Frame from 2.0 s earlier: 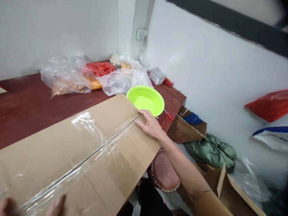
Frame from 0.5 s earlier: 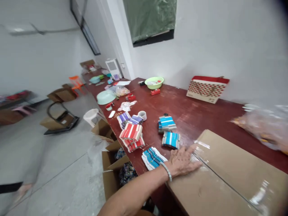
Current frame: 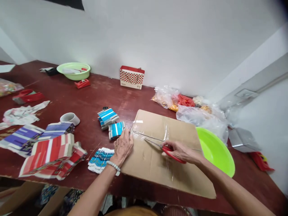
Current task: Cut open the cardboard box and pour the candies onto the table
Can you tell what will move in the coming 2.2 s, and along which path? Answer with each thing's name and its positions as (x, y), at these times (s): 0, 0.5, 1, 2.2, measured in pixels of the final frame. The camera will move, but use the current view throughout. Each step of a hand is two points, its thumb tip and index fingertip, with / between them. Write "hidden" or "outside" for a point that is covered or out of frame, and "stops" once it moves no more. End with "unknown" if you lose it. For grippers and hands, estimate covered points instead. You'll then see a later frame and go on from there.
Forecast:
red-handled scissors: (166, 150) (157, 146) (177, 149) (174, 122)
left hand: (131, 134)/(131, 136) (131, 134)/(131, 136) (132, 133)/(131, 135) (160, 140)/(158, 138)
right hand: (162, 154)/(162, 150) (148, 147)/(161, 149) (175, 147)/(178, 150) (170, 121)/(174, 117)

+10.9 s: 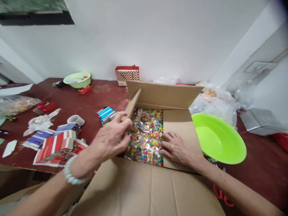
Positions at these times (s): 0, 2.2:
cardboard box: (151, 147) (153, 133)
left hand: (125, 133)/(129, 130) (114, 131)/(103, 119)
right hand: (160, 150)/(161, 148) (198, 153)/(205, 144)

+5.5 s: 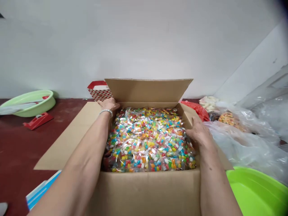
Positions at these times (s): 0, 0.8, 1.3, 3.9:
cardboard box: (148, 147) (148, 152) (153, 149) (158, 113)
colorful wrapped candies: (149, 141) (148, 147) (157, 148) (166, 193)
left hand: (116, 107)/(115, 106) (115, 108)/(109, 106) (105, 109)/(102, 104) (148, 178)/(138, 166)
right hand: (186, 131)/(190, 120) (200, 140)/(206, 125) outside (173, 168)/(173, 154)

